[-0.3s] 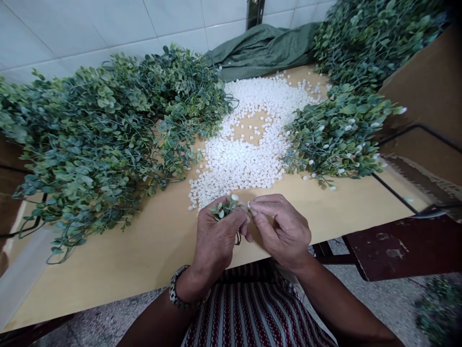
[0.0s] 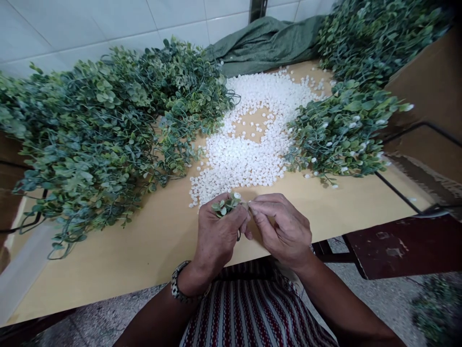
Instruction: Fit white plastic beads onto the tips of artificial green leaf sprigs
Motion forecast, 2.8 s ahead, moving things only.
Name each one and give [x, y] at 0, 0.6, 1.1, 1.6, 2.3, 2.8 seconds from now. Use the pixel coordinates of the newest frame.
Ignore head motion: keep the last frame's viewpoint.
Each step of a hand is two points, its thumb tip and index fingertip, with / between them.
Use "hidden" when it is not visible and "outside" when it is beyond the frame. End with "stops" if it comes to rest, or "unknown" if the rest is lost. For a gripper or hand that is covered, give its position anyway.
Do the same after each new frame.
green leaf sprig: [228, 206] [234, 206] [248, 224] [248, 221] [242, 218] [252, 226]
white plastic bead: hidden hidden hidden hidden [250, 192] [251, 207]
left hand: [247, 209]/[245, 221] [255, 207]/[248, 206] [269, 231]/[264, 223] [246, 211]/[247, 220] [240, 209]/[240, 212] [247, 212]/[249, 222]
right hand: [257, 212]/[248, 209] [259, 212]/[254, 210] [255, 213]/[253, 224] [260, 200]/[255, 204] [251, 190]/[256, 196] [252, 208]/[253, 212]

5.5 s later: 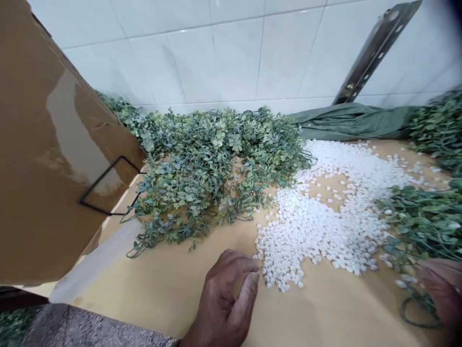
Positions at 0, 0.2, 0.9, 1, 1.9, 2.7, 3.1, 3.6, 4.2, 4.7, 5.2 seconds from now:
green leaf sprig: [254, 196] [254, 196] [256, 203] [268, 213] [314, 301] [306, 316] [309, 335] [312, 345] outside outside outside
white plastic bead: hidden hidden hidden hidden hidden hidden hidden [340, 284] [375, 335] [369, 333] [357, 328]
left hand: [252, 275]/[264, 279] [250, 274]/[261, 278] [246, 242]/[243, 222] [245, 239]/[243, 221] [304, 266]/[302, 272] [297, 274]/[298, 265] [310, 286]/[308, 292] [317, 298]/[319, 305] [362, 329]/[367, 343] [354, 327]/outside [347, 320]/outside

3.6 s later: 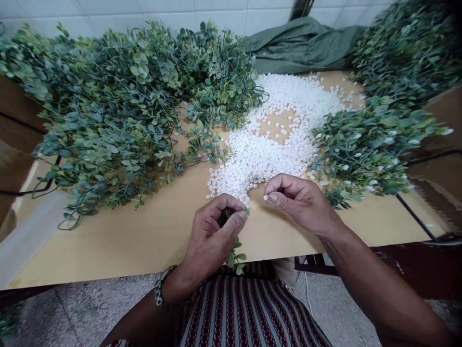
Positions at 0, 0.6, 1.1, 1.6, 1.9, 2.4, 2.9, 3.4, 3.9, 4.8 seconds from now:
green leaf sprig: [235, 243] [255, 252] [255, 251] [253, 248] [253, 247] [246, 224] [252, 232] [230, 227] [235, 227] [245, 229]
white plastic bead: [266, 198] [280, 222] [278, 223] [273, 223] [271, 221] [257, 210] [243, 199] [218, 197] [225, 200] [236, 202]
left hand: [245, 212]/[247, 216] [273, 221]/[274, 228] [270, 222]/[281, 235] [267, 220]/[275, 233] [267, 220]/[272, 233] [245, 188]/[239, 191] [271, 222]/[264, 210] [238, 206]/[238, 209] [249, 210]/[245, 211] [255, 214]/[254, 215]
right hand: [264, 195]/[266, 199] [279, 220]/[276, 222] [277, 221]/[275, 223] [273, 222]/[273, 224] [270, 219]/[272, 221] [251, 260]/[249, 232] [262, 213]/[261, 211] [261, 186]/[258, 190] [261, 201]/[265, 205] [260, 211]/[264, 214]

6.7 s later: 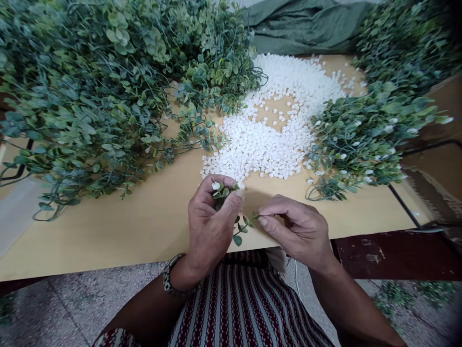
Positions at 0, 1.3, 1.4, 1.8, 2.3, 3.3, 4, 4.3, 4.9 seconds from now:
green leaf sprig: [232, 207] [231, 211] [232, 212] [239, 216] [245, 220] [243, 218] [245, 220] [246, 220] [250, 219]
white plastic bead: [216, 186] [221, 202] [222, 202] [231, 209] [238, 211] [236, 210] [240, 214] [243, 214] [244, 210]
white plastic bead: [240, 186] [230, 205] [231, 205] [238, 209] [245, 212] [242, 210] [245, 213] [248, 213] [249, 210]
white plastic bead: hidden [259, 181] [262, 187] [265, 198] [266, 203] [262, 208] [261, 213] [263, 213] [269, 209]
left hand: [242, 191]/[234, 189] [245, 206]/[243, 209] [247, 206]/[243, 211] [254, 208]/[255, 215] [264, 212]/[265, 226] [257, 214]/[260, 225] [254, 218]/[259, 232] [254, 217]/[258, 233] [267, 214]/[268, 222]
right hand: [261, 219]/[261, 222] [261, 182]/[264, 189] [262, 186]/[269, 193] [263, 199]/[270, 203] [265, 204]/[269, 209] [263, 209]/[264, 215] [267, 215]/[264, 224] [269, 216]/[264, 226] [268, 213]/[270, 212]

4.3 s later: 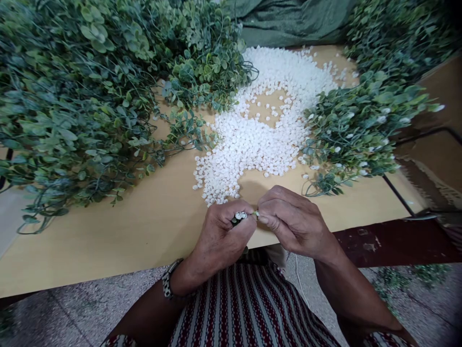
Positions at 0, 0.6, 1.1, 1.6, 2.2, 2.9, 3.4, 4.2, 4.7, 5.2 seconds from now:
green leaf sprig: [242, 222] [245, 220] [245, 221] [244, 220] [243, 221] [248, 222] [250, 223] [256, 225] stops
white plastic bead: [238, 215] [238, 212] [237, 211] [235, 210] [237, 211] [241, 212] stops
white plastic bead: [243, 214] [244, 211] [243, 210] [241, 209] [242, 210] [247, 211] stops
white plastic bead: [258, 213] [264, 209] [262, 207] [259, 206] [258, 208] [263, 207] [264, 208] [270, 209] stops
left hand: [250, 217]/[254, 234] [262, 214]/[264, 222] [262, 212]/[262, 220] [257, 210]/[259, 223] [251, 213]/[258, 226] [263, 212]/[266, 228] [267, 214]/[268, 222] [275, 218]/[275, 224] [270, 219]/[269, 224] [274, 215]/[267, 219]
right hand: [264, 216]/[260, 226] [263, 213]/[265, 212] [265, 211]/[259, 211] [263, 212]/[258, 213] [264, 216]/[255, 214] [264, 209]/[265, 215] [264, 208]/[266, 213] [269, 209]/[272, 216] [266, 212]/[269, 210] [269, 212]/[272, 213]

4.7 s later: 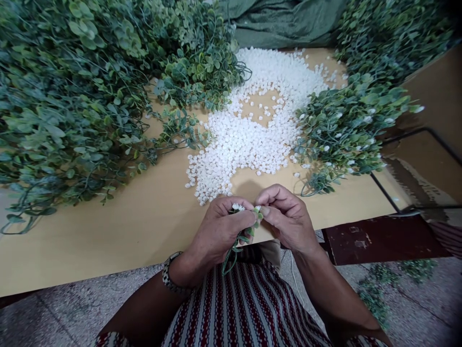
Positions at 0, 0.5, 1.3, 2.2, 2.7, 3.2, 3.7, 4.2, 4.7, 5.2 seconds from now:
green leaf sprig: [245, 224] [245, 223] [243, 220] [245, 222] [246, 225] [247, 223] [240, 220] stops
white plastic bead: [235, 206] [234, 207] [235, 208] [245, 217] [245, 224] [246, 222] [236, 216] [231, 213] [230, 216] [232, 217]
white plastic bead: [241, 207] [240, 208] [240, 208] [249, 214] [249, 220] [248, 217] [241, 214] [236, 212] [236, 214] [238, 215]
left hand: [259, 215]/[259, 221] [263, 211]/[257, 215] [254, 213]/[256, 221] [253, 213]/[257, 226] [249, 212]/[256, 226] stops
right hand: [257, 209]/[259, 207] [259, 209]/[263, 210] [262, 216]/[256, 216] [259, 211]/[259, 214] [257, 211]/[259, 217] [259, 215]/[252, 217] [257, 214]/[255, 211] [255, 215]/[253, 211] [258, 215]/[256, 216] [257, 214]/[258, 216]

